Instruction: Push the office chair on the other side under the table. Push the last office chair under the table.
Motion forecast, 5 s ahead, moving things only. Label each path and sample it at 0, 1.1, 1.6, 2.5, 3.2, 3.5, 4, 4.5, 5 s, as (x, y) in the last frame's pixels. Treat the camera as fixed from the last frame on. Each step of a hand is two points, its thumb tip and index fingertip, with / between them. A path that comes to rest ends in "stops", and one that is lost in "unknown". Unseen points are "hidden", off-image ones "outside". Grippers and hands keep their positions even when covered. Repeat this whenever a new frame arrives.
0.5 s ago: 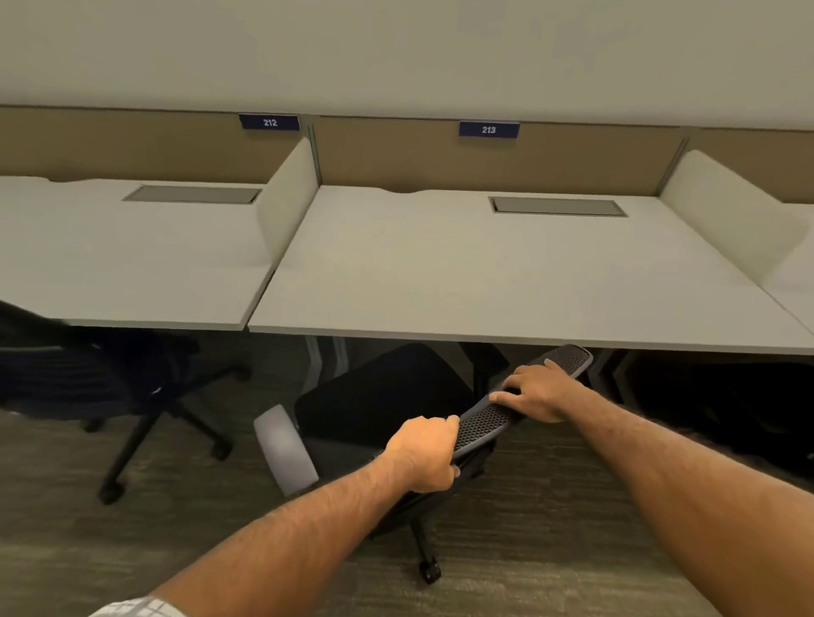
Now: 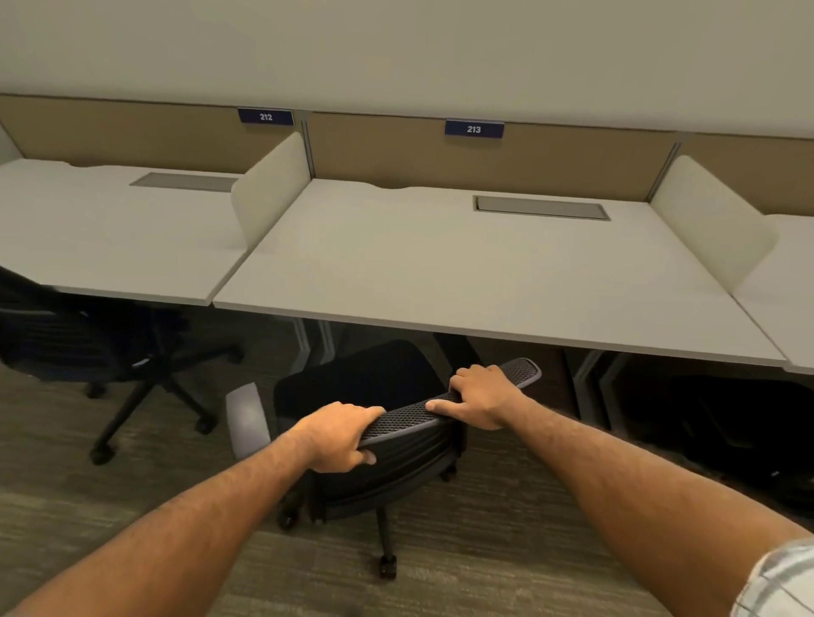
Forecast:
black mesh-back office chair: (375, 439) (461, 423) (483, 402) (497, 389) (746, 421) stops
left hand: (378, 457)/(389, 414) (460, 377)/(437, 360) (492, 342)/(459, 337) (512, 323)/(473, 312) (615, 224)/(596, 158) (727, 232)/(711, 152) outside outside outside
right hand: (425, 401)/(460, 404) (540, 380)/(555, 377) (568, 348)/(582, 341) (583, 333)/(592, 328) (707, 244)/(757, 196) outside outside outside outside

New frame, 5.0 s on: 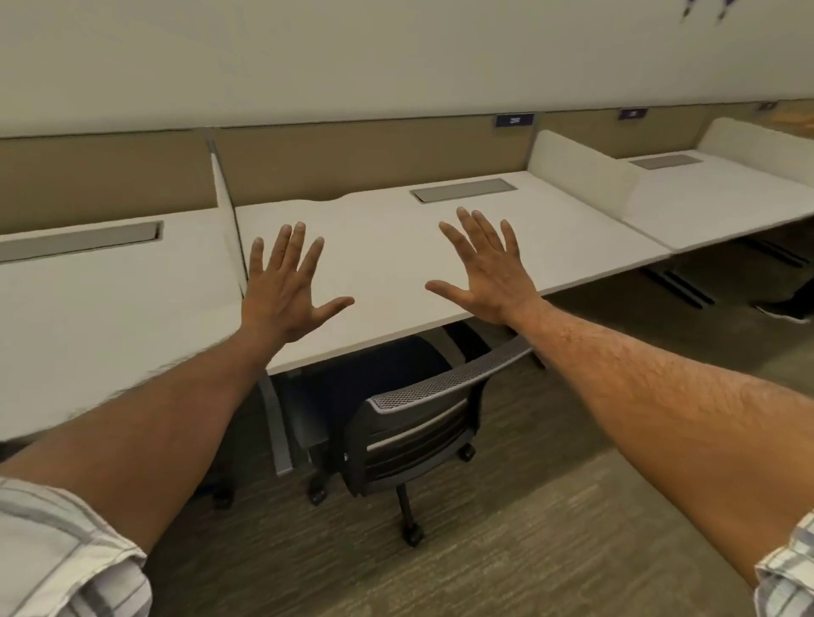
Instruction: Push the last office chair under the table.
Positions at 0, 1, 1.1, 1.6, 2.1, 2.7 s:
black mesh-back office chair: (401, 420) (410, 416) (407, 416) (428, 420) (454, 413) (478, 385)
left hand: (349, 295)/(315, 239) (479, 389)/(431, 379) (482, 388)/(432, 383) (537, 379)/(480, 380) (567, 372)/(512, 366) (564, 326)/(522, 326)
right hand: (429, 282)/(445, 224) (500, 365)/(490, 351) (504, 372)/(492, 354) (551, 363)/(543, 350) (586, 357)/(582, 346) (586, 322)/(571, 315)

